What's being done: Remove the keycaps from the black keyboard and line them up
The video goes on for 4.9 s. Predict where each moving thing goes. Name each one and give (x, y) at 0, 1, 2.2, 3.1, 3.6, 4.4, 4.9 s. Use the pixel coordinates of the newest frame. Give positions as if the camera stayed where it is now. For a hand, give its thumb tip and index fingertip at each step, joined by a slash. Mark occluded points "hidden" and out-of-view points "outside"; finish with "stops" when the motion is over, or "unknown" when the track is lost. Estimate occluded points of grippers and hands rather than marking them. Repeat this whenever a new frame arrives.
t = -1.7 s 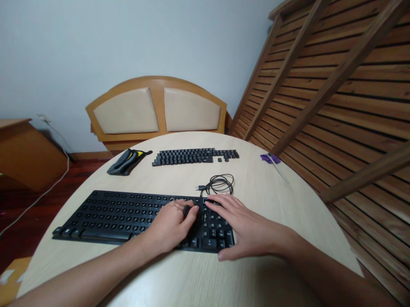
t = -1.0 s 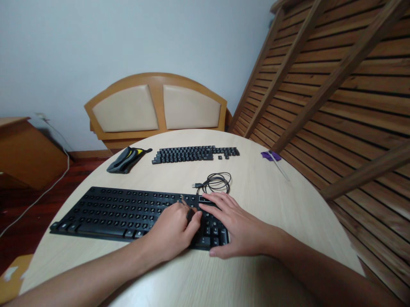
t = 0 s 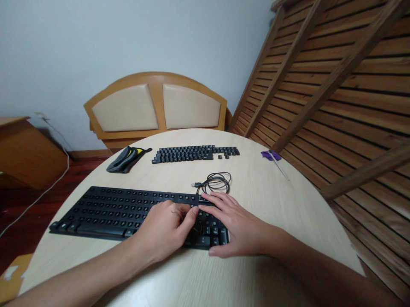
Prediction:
wire keycap puller: (188, 213) (188, 217) (189, 210) (185, 204) stops
small black keycap: hidden hidden (206, 231) (225, 193) (237, 177) (233, 156) (231, 155)
left hand: (197, 207)/(188, 229) (201, 208)/(197, 224) (201, 205)/(188, 228) (198, 197)/(191, 221) (199, 200)/(191, 224) stops
right hand: (213, 258)/(199, 207) (212, 258)/(200, 208) (207, 237)/(205, 231) (226, 196)/(224, 192) (238, 178)/(237, 176) (234, 159)/(234, 156) (231, 158)/(231, 155)

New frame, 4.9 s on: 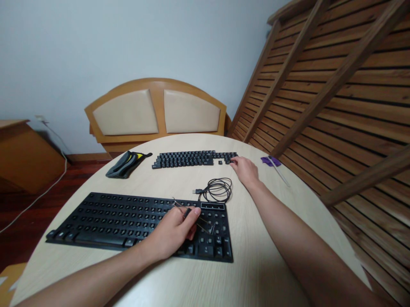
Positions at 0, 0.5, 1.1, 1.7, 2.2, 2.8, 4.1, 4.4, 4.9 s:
wire keycap puller: (188, 213) (188, 213) (190, 216) (190, 219) (191, 223) (192, 224) (192, 221) (191, 217) (188, 213)
left hand: (202, 207)/(194, 232) (203, 207)/(193, 232) (202, 211)/(194, 235) (203, 212)/(194, 238) (200, 218)/(191, 246) (202, 221)/(196, 240) (203, 219)/(195, 239) (201, 214)/(194, 236) (201, 208)/(194, 227)
right hand: (231, 164)/(231, 161) (232, 164)/(230, 160) (240, 171)/(238, 163) (227, 274)/(208, 205) (211, 272)/(200, 209) (208, 266)/(201, 222) (206, 259)/(204, 245) (206, 253)/(205, 246) (210, 245)/(210, 243)

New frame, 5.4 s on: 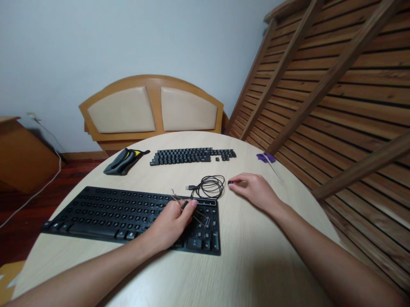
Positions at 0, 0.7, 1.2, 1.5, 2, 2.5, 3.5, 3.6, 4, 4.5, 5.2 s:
black keyboard: (135, 217) (135, 217) (135, 217) (135, 217) (135, 217) (135, 217) (199, 209) (206, 207) (219, 199) (219, 199) (218, 196)
wire keycap puller: (186, 206) (187, 207) (189, 206) (189, 206) (189, 206) (182, 196) (160, 174) (160, 174) (166, 180) (168, 181) (164, 177)
small black keycap: (230, 182) (235, 163) (232, 158) stops
left hand: (198, 200)/(188, 217) (199, 201)/(191, 222) (199, 202)/(195, 222) (200, 201)/(194, 222) (199, 201)/(195, 222) (192, 191)/(190, 213) (168, 168)/(168, 186) (170, 168)/(169, 187) (177, 175)/(176, 190) (176, 182)/(173, 194) (168, 180)/(160, 191)
right hand: (231, 185)/(230, 183) (236, 166)/(235, 164) (233, 161)/(232, 158) (233, 161)/(232, 157) (235, 159)/(232, 156) (218, 162)/(215, 162) (244, 208)/(230, 189) (253, 200)/(237, 186) (257, 185)/(245, 177) (197, 225)/(183, 191) (160, 194)/(165, 190)

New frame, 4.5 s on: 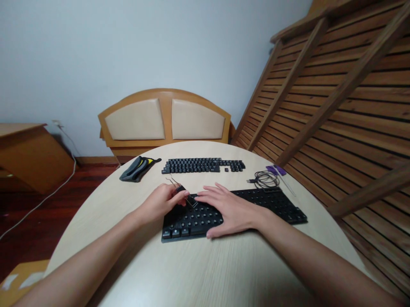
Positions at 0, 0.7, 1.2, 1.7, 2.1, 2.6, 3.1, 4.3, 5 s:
wire keycap puller: (181, 190) (177, 187) (165, 198) (173, 202) (176, 202) (173, 206) stops
left hand: (189, 192)/(185, 204) (182, 190)/(173, 200) (166, 200)/(162, 205) unknown
right hand: (209, 237)/(194, 201) (174, 203)/(178, 200) (165, 213)/(167, 212) (169, 211)/(169, 202) (168, 211)/(170, 201) (166, 213)/(163, 211) (165, 214)/(163, 219) (163, 212)/(164, 215) (164, 215)/(163, 218)

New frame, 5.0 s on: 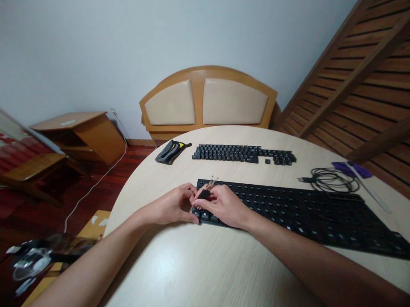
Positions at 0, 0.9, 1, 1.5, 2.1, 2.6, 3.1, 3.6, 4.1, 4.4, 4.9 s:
wire keycap puller: (204, 194) (205, 192) (208, 189) (211, 184) (218, 177) (219, 177) (217, 178) (216, 180) (215, 180) (216, 180) (226, 172)
wide black keycap: (197, 210) (197, 208) (197, 206) (197, 199) (196, 190) (192, 156) (192, 160) stops
left hand: (201, 222)/(199, 209) (203, 221)/(198, 212) (203, 220)/(198, 211) (202, 207)/(198, 198) (200, 194)/(196, 187) (193, 158)/(193, 154) (193, 163)/(193, 159) (190, 162)/(192, 159) (191, 162)/(192, 159) (191, 162)/(192, 158) (202, 218)/(200, 207)
right hand: (194, 202)/(193, 205) (193, 199)/(192, 201) (193, 197)/(193, 199) (199, 187)/(199, 186) (207, 179)/(207, 177) (208, 179)/(207, 178) (207, 181)/(205, 181) (205, 182)/(204, 182) (205, 182)/(204, 182) (205, 181)/(204, 183) (215, 170)/(216, 174)

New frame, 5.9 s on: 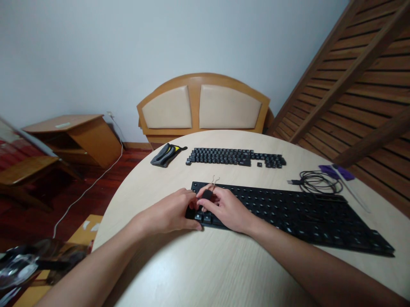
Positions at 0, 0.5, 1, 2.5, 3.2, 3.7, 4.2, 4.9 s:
wire keycap puller: (208, 195) (203, 200) (204, 199) (217, 185) (219, 182) (218, 184) (218, 183) (223, 181)
black keycap: hidden hidden hidden (199, 203) (191, 162) stops
left hand: (203, 229)/(200, 211) (204, 226)/(195, 213) (204, 226)/(206, 213) (203, 209)/(203, 192) (195, 164)/(196, 161) (193, 165)/(195, 162) (193, 166)/(195, 161) (206, 212)/(204, 206)
right hand: (198, 200)/(194, 197) (195, 206)/(188, 200) (195, 208)/(192, 208) (206, 187)/(207, 186) (208, 184)/(210, 183) (207, 186)/(208, 186) (207, 186)/(208, 186) (211, 182)/(213, 181)

